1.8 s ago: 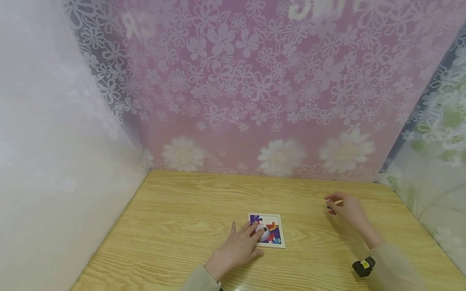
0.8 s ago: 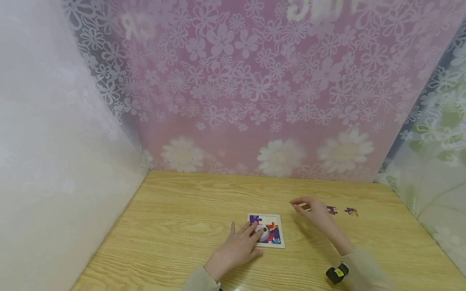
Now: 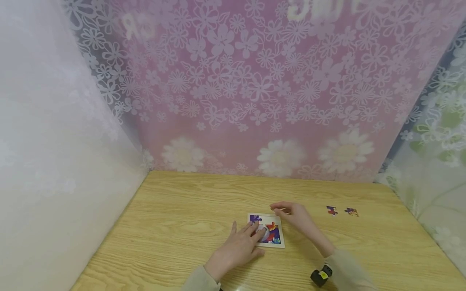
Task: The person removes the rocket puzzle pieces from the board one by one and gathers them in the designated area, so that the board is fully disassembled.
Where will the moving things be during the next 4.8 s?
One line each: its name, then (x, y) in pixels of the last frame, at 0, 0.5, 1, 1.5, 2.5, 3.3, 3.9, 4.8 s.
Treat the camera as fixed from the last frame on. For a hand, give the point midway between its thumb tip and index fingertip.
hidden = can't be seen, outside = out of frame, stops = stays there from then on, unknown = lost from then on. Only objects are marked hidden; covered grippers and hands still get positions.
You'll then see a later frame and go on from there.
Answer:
purple corner puzzle piece: (254, 218) (254, 218) (254, 218) (254, 218) (255, 218) (262, 210) (275, 209) (309, 203)
small wooden stick: (280, 209) (271, 212) (268, 216) (265, 216) (264, 215) (273, 206) (287, 205) (322, 201)
right hand: (277, 208) (269, 210) (265, 213) (263, 213) (261, 214) (268, 205) (281, 203) (316, 197)

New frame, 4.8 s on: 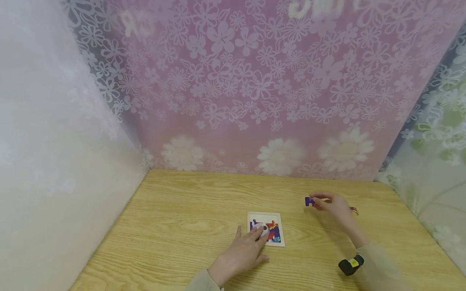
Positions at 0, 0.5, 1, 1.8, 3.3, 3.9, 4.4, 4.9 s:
small wooden stick: (323, 200) (328, 203) (325, 204) (321, 202) (287, 214) (279, 218) stops
right hand: (316, 196) (320, 201) (319, 205) (318, 201) (285, 212) (278, 217) stops

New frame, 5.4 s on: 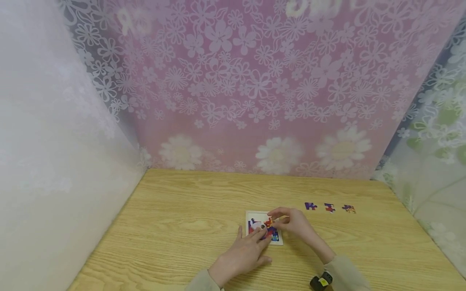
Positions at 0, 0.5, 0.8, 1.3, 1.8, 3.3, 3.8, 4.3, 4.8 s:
orange and purple puzzle piece: (272, 225) (271, 225) (272, 221) (278, 215) (290, 214) (352, 216) (356, 223) stops
small wooden stick: (278, 219) (278, 219) (280, 215) (287, 209) (299, 209) (364, 215) (369, 221) (367, 221) (367, 217)
right hand: (275, 219) (274, 220) (275, 216) (282, 210) (294, 207) (354, 209) (361, 217) (357, 219) (358, 214)

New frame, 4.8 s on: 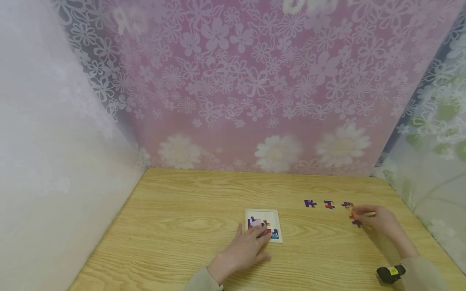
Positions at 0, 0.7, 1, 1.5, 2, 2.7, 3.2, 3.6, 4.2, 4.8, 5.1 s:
small wooden stick: (366, 213) (346, 204) (329, 202) (306, 203) (283, 208) (271, 214) stops
left hand: (277, 244) (270, 238) (265, 240) stops
right hand: (358, 211) (341, 200) (326, 198) (303, 199) (282, 205) (269, 213) (269, 214) (269, 214) (267, 215) (267, 220) (267, 220)

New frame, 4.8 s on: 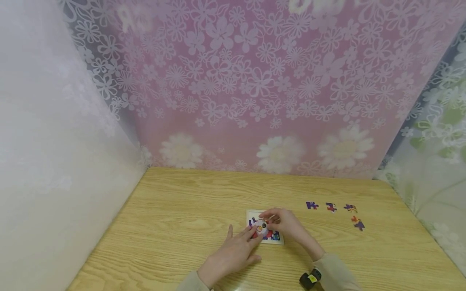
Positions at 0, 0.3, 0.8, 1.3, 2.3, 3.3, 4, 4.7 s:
white center puzzle piece with eye: (264, 226) (264, 225) (264, 222) (267, 212) (292, 207) (329, 210) (335, 220) (335, 220)
small wooden stick: (272, 217) (271, 218) (273, 216) (279, 207) (303, 205) (343, 210) (351, 218) (347, 217)
right hand: (268, 221) (268, 222) (270, 217) (273, 207) (298, 201) (335, 205) (342, 215) (341, 217)

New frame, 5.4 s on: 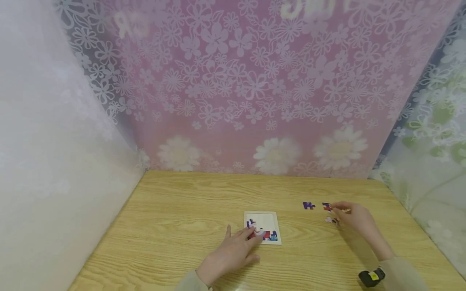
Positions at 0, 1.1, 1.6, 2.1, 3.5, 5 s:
purple and white edge puzzle piece: (250, 223) (250, 223) (250, 223) (250, 223) (250, 223) (257, 214)
small wooden stick: (344, 210) (298, 206) (276, 210) (262, 214) (259, 215) (266, 208)
left hand: (267, 246) (258, 248) unknown
right hand: (335, 207) (294, 204) (274, 208) (261, 212) (255, 213) (261, 208)

